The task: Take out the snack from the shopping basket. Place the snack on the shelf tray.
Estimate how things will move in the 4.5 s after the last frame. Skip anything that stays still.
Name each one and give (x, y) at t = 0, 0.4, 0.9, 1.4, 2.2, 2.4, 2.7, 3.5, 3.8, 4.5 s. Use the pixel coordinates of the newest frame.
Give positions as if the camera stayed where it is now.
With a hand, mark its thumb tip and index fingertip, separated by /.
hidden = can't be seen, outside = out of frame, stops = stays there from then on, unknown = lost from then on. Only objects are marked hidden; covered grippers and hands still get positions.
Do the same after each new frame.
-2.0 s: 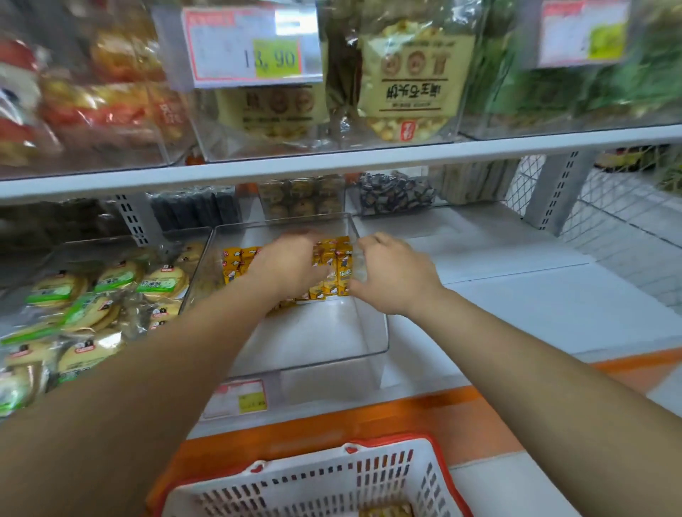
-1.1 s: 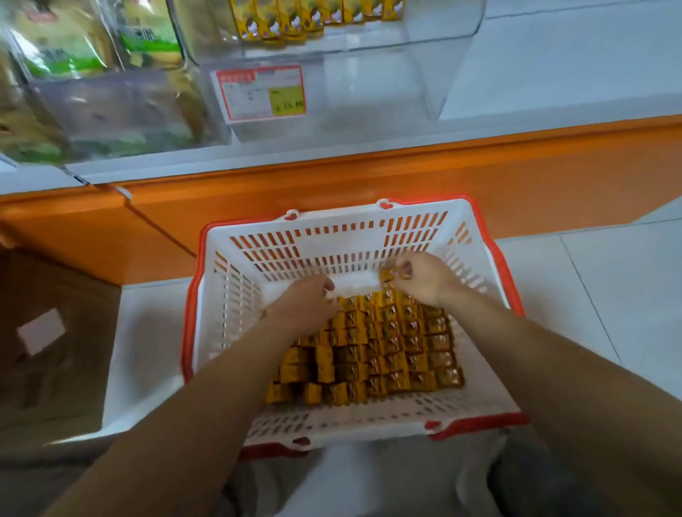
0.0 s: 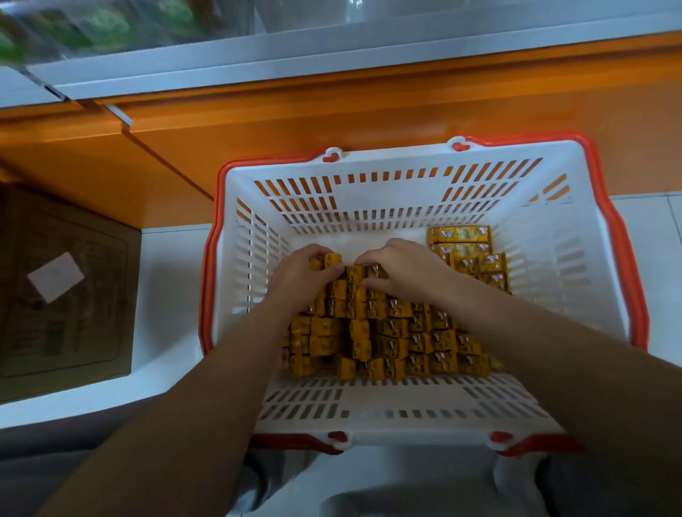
yellow snack pack: (356, 275) (356, 269) (355, 262) (397, 236) hidden hidden (561, 114) outside outside outside
yellow snack pack: (332, 261) (335, 265) (334, 263) (358, 229) hidden (364, 71) (403, 185) (304, 117) outside hidden
yellow snack pack: (317, 263) (317, 267) (316, 263) (322, 236) (243, 174) (238, 118) (279, 199) (230, 87) outside outside
left hand: (342, 261)/(336, 255) (340, 275)/(340, 255) (334, 277)/(337, 256) (370, 201)/(359, 184) unknown
right hand: (359, 279)/(353, 258) (346, 277)/(347, 257) (340, 273)/(346, 261) (389, 208)/(388, 205) unknown

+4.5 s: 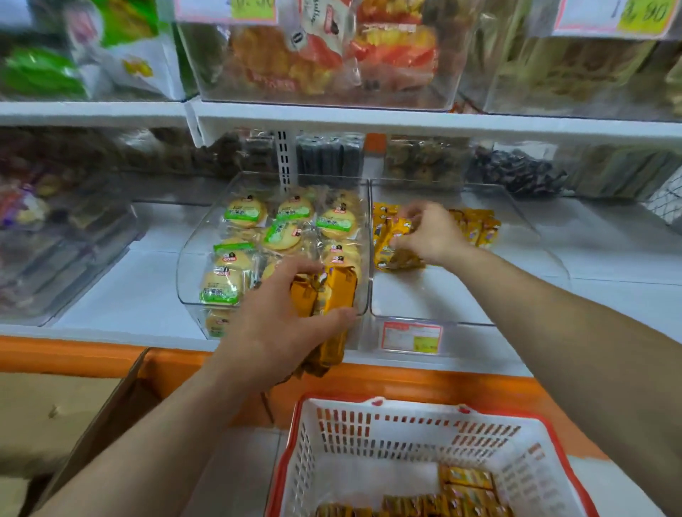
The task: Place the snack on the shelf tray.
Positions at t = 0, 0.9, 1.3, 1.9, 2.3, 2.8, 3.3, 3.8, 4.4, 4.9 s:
yellow snack pack: (390, 241) (385, 240) (390, 283) (390, 283) (390, 283) (397, 271) (387, 256) (382, 249) (388, 245) (388, 245)
yellow snack pack: (337, 314) (340, 305) (345, 305) (343, 313) (344, 312) (344, 312) (345, 312) (344, 307) (401, 290) (477, 292)
yellow snack pack: hidden hidden hidden hidden hidden hidden hidden hidden (378, 322) (418, 305)
yellow snack pack: (303, 314) (310, 304) (314, 302) (313, 307) (315, 308) (316, 306) (316, 306) (314, 303) (358, 307) (389, 312)
left hand: (357, 309)/(326, 262) (358, 306)/(329, 264) (371, 306)/(334, 265) (362, 313)/(334, 271) (365, 314)/(337, 274) (365, 309)/(337, 270) (362, 309)/(336, 271) (363, 304)/(334, 267) (419, 272)/(381, 253) (431, 280)/(405, 246)
right hand: (387, 247)/(396, 220) (385, 274)/(381, 209) (391, 258)/(378, 203) (413, 264)/(402, 205) (383, 283)/(379, 257) (403, 262)/(386, 269) (381, 256)/(397, 252) (385, 242)/(393, 217) (392, 330)/(404, 257) (468, 307)/(456, 282)

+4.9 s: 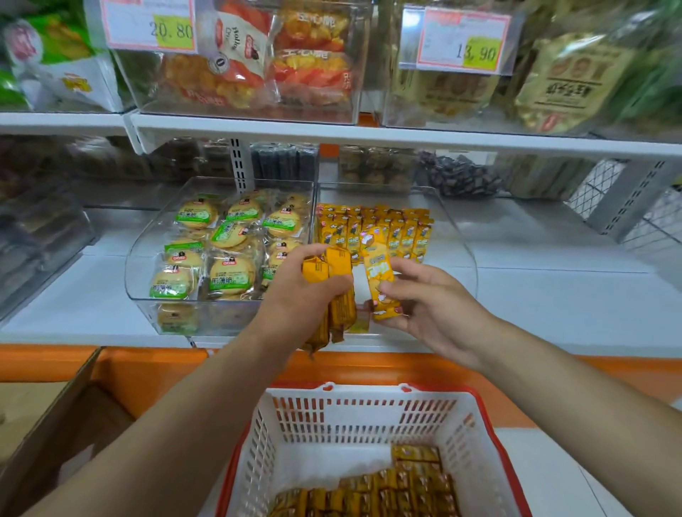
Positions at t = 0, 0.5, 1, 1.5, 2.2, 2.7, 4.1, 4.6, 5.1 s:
yellow snack pack: (378, 274) (357, 245) (343, 247) stops
yellow snack pack: (340, 290) (287, 277) (287, 279) (350, 305) (370, 305) (386, 255) (356, 249) stops
yellow snack pack: (315, 296) (263, 284) (264, 283) (323, 305) (315, 303) (288, 304) (356, 289) (395, 280) (388, 243)
left hand: (348, 267)/(329, 240) (294, 260)/(283, 235) (290, 260)/(277, 230) (367, 296)/(341, 265) (358, 278)/(341, 259) (313, 275)/(306, 246) (369, 265)/(347, 247) (390, 290)/(380, 283) (335, 294)/(302, 253)
right hand: (376, 288)/(363, 267) (356, 243)/(360, 223) (337, 246)/(343, 221) (357, 267)/(354, 260) (373, 314)/(382, 294) (378, 253)/(384, 226) (348, 322)/(351, 279) (408, 261)/(404, 245) (386, 253)/(391, 224)

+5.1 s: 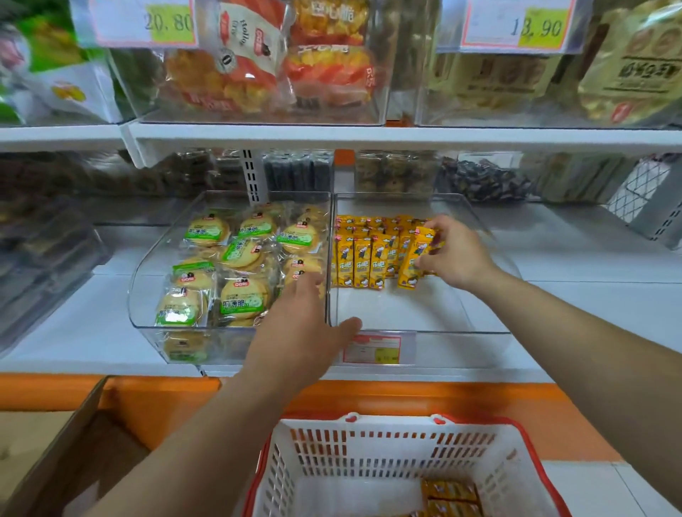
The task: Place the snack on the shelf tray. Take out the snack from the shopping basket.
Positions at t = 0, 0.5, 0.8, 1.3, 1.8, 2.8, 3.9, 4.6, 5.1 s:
yellow snack pack: (416, 257) (395, 264) stops
yellow snack pack: hidden hidden hidden hidden hidden (431, 498) (458, 492) (574, 456) (477, 401)
yellow snack pack: hidden hidden hidden hidden hidden (432, 515) outside (494, 439) (424, 400)
yellow snack pack: hidden hidden hidden hidden hidden outside (409, 498) (450, 466) (403, 428)
yellow snack pack: hidden hidden hidden hidden hidden outside (394, 502) (425, 454) (388, 421)
left hand: (360, 318)/(321, 271) (357, 325)/(325, 285) (359, 327)/(327, 288) (395, 472)/(379, 440) outside/(382, 508) outside/(392, 514) (418, 512)/outside (475, 409)/(445, 402) (462, 381)/(430, 371)
right hand: (413, 268)/(419, 236) (395, 263)/(399, 240) (393, 264)/(407, 229) (459, 457)/(464, 445) (440, 497)/(433, 493) (440, 507)/(436, 488) (461, 510)/(453, 483) (534, 466)/(507, 413) (436, 413)/(439, 376)

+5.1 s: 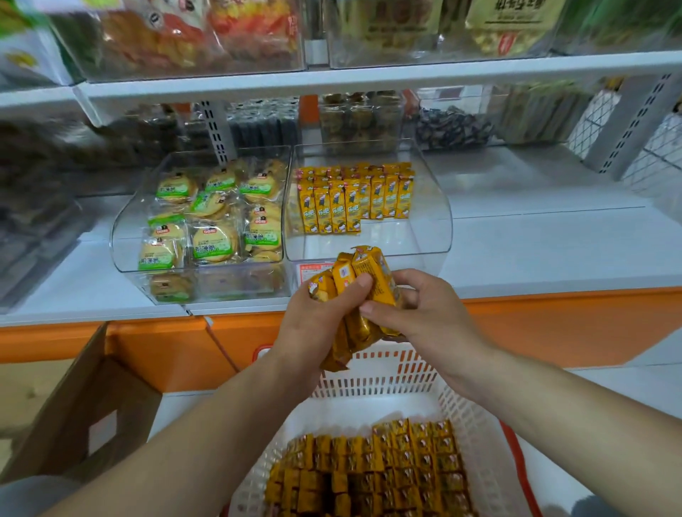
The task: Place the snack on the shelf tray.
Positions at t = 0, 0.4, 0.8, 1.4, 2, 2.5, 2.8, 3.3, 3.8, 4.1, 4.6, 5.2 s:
yellow snack pack: (379, 286) (372, 278) (389, 255) (369, 203) stops
yellow snack pack: (353, 298) (336, 282) (318, 259) (296, 230) (305, 228) (337, 242) (360, 231) (355, 246) (391, 211) (388, 198) (383, 203) (384, 203)
yellow snack pack: (337, 320) (317, 299) (304, 271) (286, 238) (295, 238) (320, 239) (336, 240) (331, 241) (326, 238) (320, 231) (316, 227) (370, 260)
yellow snack pack: (325, 316) (301, 295) (281, 269) (266, 234) (275, 234) (305, 253) (312, 252) (307, 254) (299, 253) (293, 246) (290, 239) (340, 274)
left hand: (373, 277)/(363, 281) (354, 270)/(342, 259) (335, 255)/(313, 238) (311, 220)/(288, 203) (320, 215)/(295, 200) (353, 217)/(343, 221) (354, 229)/(340, 219) (351, 235)/(334, 219) (332, 230)/(323, 222) (323, 222)/(317, 216) (319, 219)/(310, 210) (384, 260)/(372, 244)
right hand: (359, 305)/(366, 281) (372, 275)/(361, 265) (382, 262)/(395, 211) (372, 211)/(373, 181) (368, 203)/(381, 176) (333, 266)/(341, 231) (365, 234)/(339, 216) (356, 242)/(358, 206) (403, 207)/(395, 181) (399, 193)/(386, 180) (387, 199)/(385, 185) (375, 228)/(371, 218)

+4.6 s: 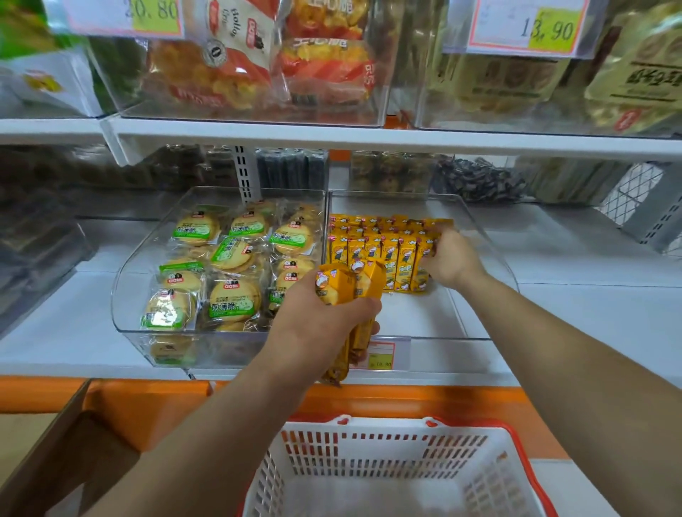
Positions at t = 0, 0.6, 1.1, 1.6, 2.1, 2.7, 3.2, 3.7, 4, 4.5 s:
yellow snack pack: (367, 304) (439, 359) (446, 355) (449, 374) (461, 252) (447, 263) (454, 265) stops
yellow snack pack: (336, 318) (403, 377) (373, 364) (370, 357) (370, 342) (395, 334) (425, 345) (463, 332) (489, 345) (492, 261)
left hand: (374, 296)/(362, 283) (469, 371)/(439, 335) (429, 337)/(404, 324) (411, 328)/(394, 309) (392, 324)/(392, 306) (418, 313)/(410, 290) (446, 318)/(428, 304) (433, 323)/(429, 310) (479, 368)/(458, 349) (431, 272)/(422, 253)
right hand: (429, 260)/(425, 243) (452, 322)/(441, 304) (465, 356)/(451, 348) (441, 364)/(427, 323) (464, 255)/(466, 233) (451, 254)/(445, 233) (466, 387)/(450, 344) (510, 321)/(502, 297) (513, 313)/(505, 296) (505, 261)/(514, 237)

